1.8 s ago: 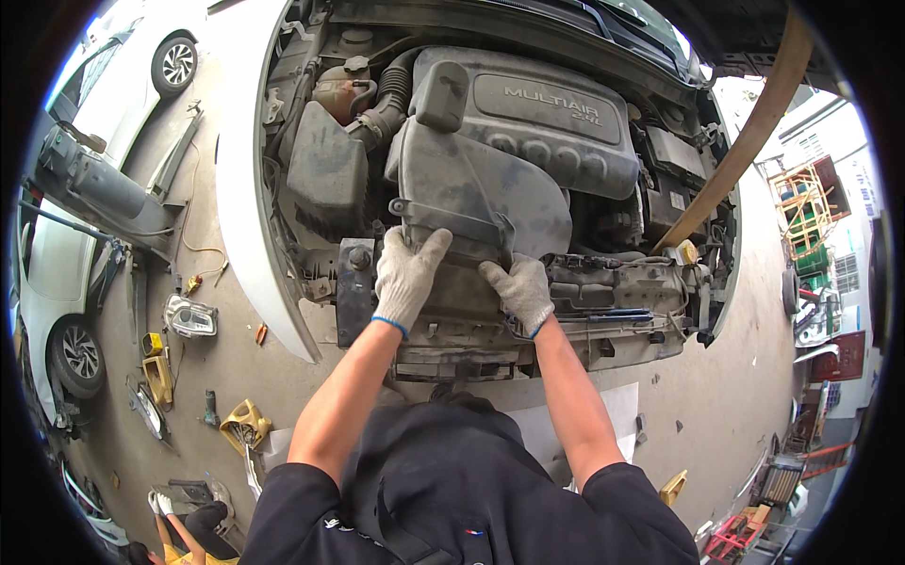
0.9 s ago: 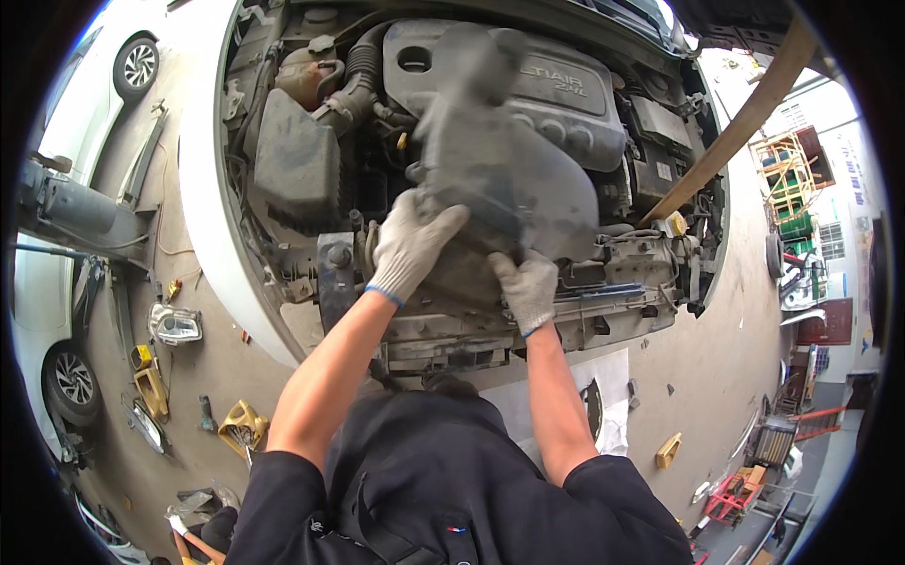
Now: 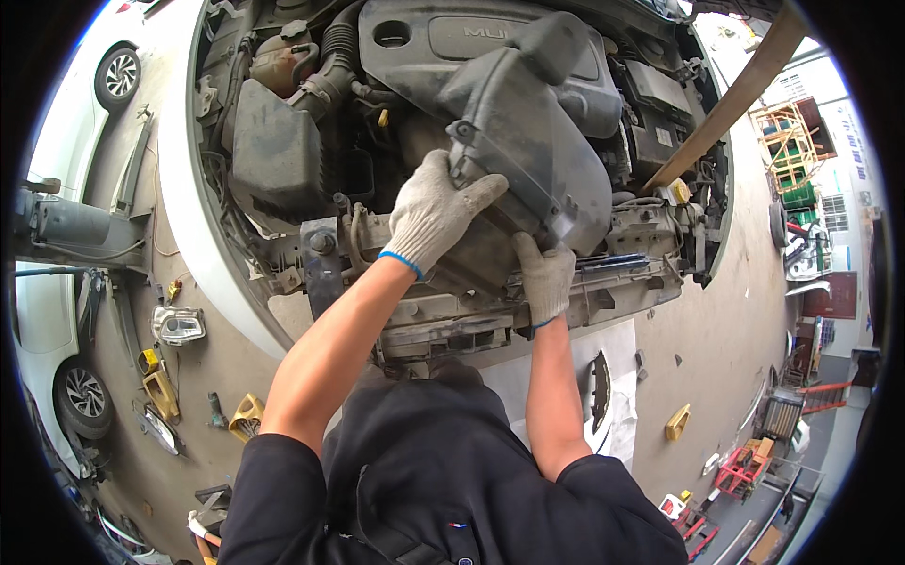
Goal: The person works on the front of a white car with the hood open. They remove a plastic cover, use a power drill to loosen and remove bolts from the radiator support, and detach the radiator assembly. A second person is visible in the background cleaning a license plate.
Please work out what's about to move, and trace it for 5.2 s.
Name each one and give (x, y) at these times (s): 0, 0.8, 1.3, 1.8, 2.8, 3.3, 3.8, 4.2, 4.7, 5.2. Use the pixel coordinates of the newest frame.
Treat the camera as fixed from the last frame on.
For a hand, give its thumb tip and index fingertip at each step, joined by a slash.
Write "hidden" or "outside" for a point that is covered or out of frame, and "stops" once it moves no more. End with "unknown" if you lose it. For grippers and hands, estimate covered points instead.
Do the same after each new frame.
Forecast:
black plastic air intake cover: (520, 162) (614, 272) (620, 325) (698, 366) (466, 13) outside outside stops
flat metal pry tool: (556, 234) (578, 316) (568, 354) (655, 389) (558, 349) (558, 348) (521, 330) (484, 368) (491, 379) (478, 319)
left hand: (502, 188)/(458, 177) (595, 245)/(573, 215) (610, 296)/(598, 263) (719, 341)/(703, 306) (457, 9)/(431, 43) (517, 0)/(495, 17) (537, 241)/(529, 227) (483, 334)/(483, 323) (419, 302)/(422, 287) (448, 290)/(458, 276)
right hand: (519, 237)/(525, 230) (548, 303)/(553, 316) (545, 341)/(532, 353) (642, 373)/(629, 372) (551, 357)/(551, 354) (554, 359)/(551, 352) (517, 339)/(513, 348) (482, 382)/(471, 382) (494, 389)/(481, 384) (470, 332)/(479, 339)

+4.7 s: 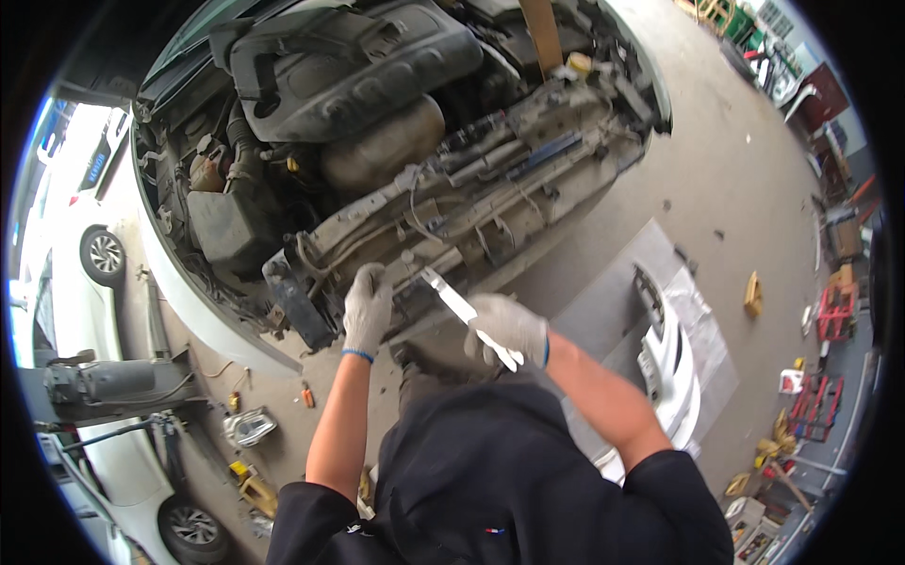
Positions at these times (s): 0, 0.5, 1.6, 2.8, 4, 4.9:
flat metal pry tool: (467, 314) (434, 269) (369, 295) (408, 296) (423, 286) (462, 274)
left hand: (381, 282)/(380, 270) (402, 261)/(406, 245) (381, 239)/(366, 242) (414, 256)/(388, 263) (410, 247)/(394, 267) (436, 245)/(431, 255)
right hand: (472, 321)/(463, 324) (436, 285)/(446, 286) (352, 343)/(352, 339) (398, 324)/(401, 326) (421, 296)/(432, 299) (453, 281)/(456, 289)

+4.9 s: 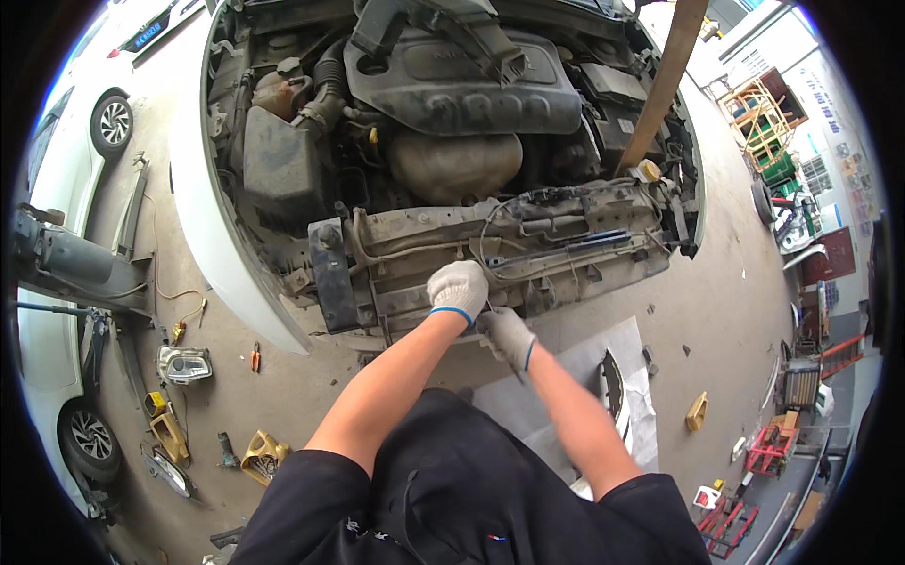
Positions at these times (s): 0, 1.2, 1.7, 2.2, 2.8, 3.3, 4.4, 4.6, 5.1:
flat metal pry tool: (492, 314) (461, 320) (458, 300) (449, 310) (452, 309) (456, 314) (449, 304) (448, 311) (432, 299)
left hand: (480, 277)/(469, 284) (348, 299)/(351, 300) (385, 340)/(394, 331) (421, 296)/(407, 292) (422, 298)/(413, 289) (421, 298)/(412, 287) (424, 299)/(405, 294) (421, 297)/(403, 294) (423, 304)/(398, 298)
right hand: (482, 317)/(481, 324) (469, 330)/(483, 329) (468, 307)/(477, 301) (451, 315)/(464, 316) (463, 323)/(472, 324) (460, 319)/(479, 323) (454, 314)/(465, 327) (442, 320)/(452, 331) (439, 312)/(449, 326)

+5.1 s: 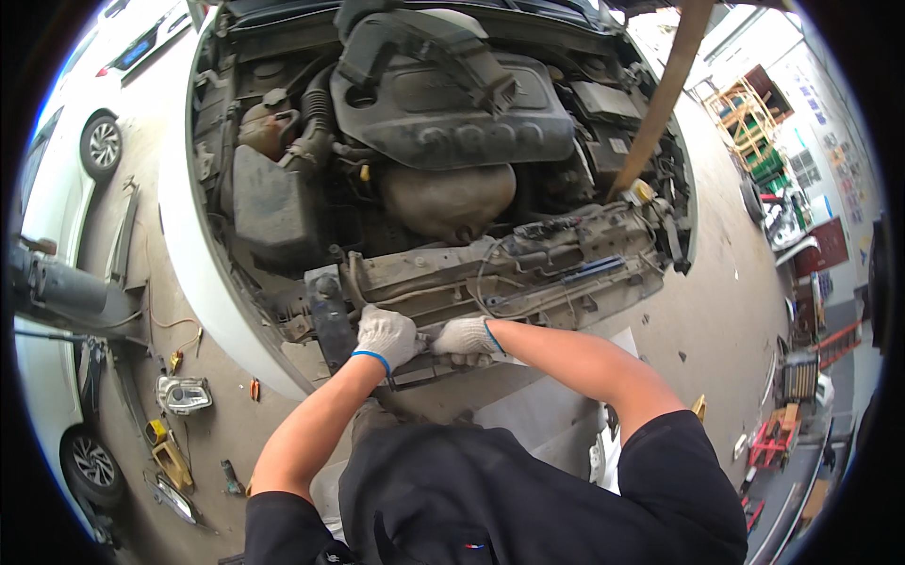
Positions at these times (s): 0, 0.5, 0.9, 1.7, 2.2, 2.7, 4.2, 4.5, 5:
flat metal pry tool: (430, 338) (430, 333) (425, 329) (426, 333) (429, 336) (424, 331) (545, 447) (537, 491) (539, 468)
left hand: (422, 343)/(396, 338) (412, 344)/(405, 346) (410, 341)/(399, 343) (418, 345)/(402, 340) (419, 342)/(405, 345) (414, 344)/(405, 345) (416, 317)/(415, 310) (423, 339)/(422, 329) (444, 322)/(446, 307)
right hand: (438, 350)/(448, 363) (447, 339)/(448, 336) (436, 343)/(446, 339) (443, 350)/(455, 354) (438, 349)/(448, 358) (443, 339)/(445, 336) (541, 453)/(538, 462) (529, 493)/(526, 499) (531, 474)/(528, 479)

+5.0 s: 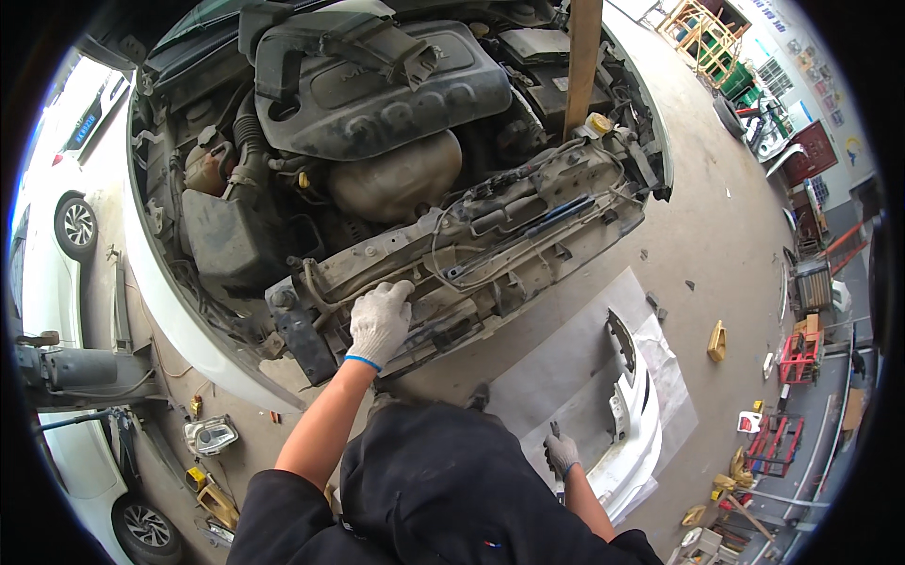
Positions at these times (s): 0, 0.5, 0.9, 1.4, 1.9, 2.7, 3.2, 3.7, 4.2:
flat metal pry tool: (556, 432) (548, 451) (556, 435) (531, 345) (488, 306) (342, 246) (346, 238) (451, 181) (594, 286)
left hand: (410, 305)/(409, 290) (408, 307)/(412, 293) (403, 331)/(404, 315) (184, 324)/(173, 307) (190, 300)/(169, 284) (390, 372)/(376, 365) (397, 374)/(385, 372) (383, 377)/(389, 373) (377, 376)/(383, 374)
right hand: (548, 440)/(547, 445) (542, 457)/(539, 463) (551, 443)/(549, 446) (524, 366)/(525, 367) (474, 315)/(480, 317) (367, 251)/(367, 247) (368, 246)/(372, 238) (450, 208)/(452, 212) (584, 297)/(579, 300)

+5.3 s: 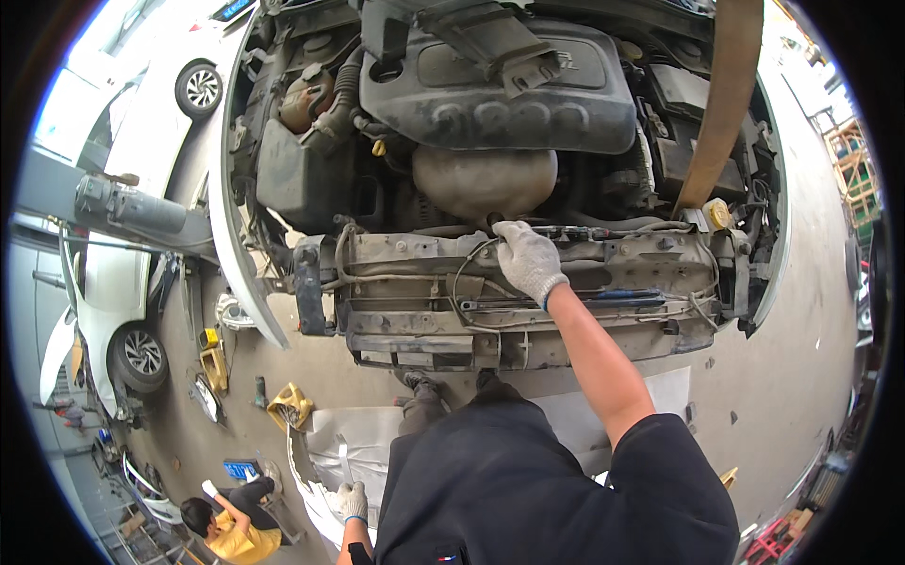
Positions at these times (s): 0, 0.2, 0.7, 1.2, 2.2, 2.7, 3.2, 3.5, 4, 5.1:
flat metal pry tool: (345, 466) (342, 458) (381, 403) (302, 313) (278, 335) (279, 350) (280, 363) (280, 371) (280, 371) hidden
teal cordless power drill: (260, 393) (260, 393) (260, 393) (260, 393) (260, 393) (260, 393) (260, 393) (260, 393) (261, 394) (244, 380)
yellow cut-open jug of tools: (290, 407) (290, 407) (290, 407) (290, 407) (290, 407) (290, 407) (290, 407) (290, 407) (291, 408) (293, 389)
left hand: (357, 484)/(355, 491) (355, 474)/(355, 481) (342, 417)/(340, 406) (271, 411)/(257, 401) (276, 454)/(281, 454) (298, 459)/(305, 460) (245, 424)/(252, 424) (293, 412)/(300, 413) (285, 389)/(290, 396) (294, 392)/(295, 393)
right hand: (504, 242)/(500, 227) (504, 242)/(501, 227) (377, 389)/(376, 376) (274, 339)/(270, 339) (251, 345)/(260, 347) (248, 321)/(257, 321) (215, 332)/(221, 328) (238, 379)/(237, 375) (263, 390)/(257, 390) (244, 370)/(246, 372)

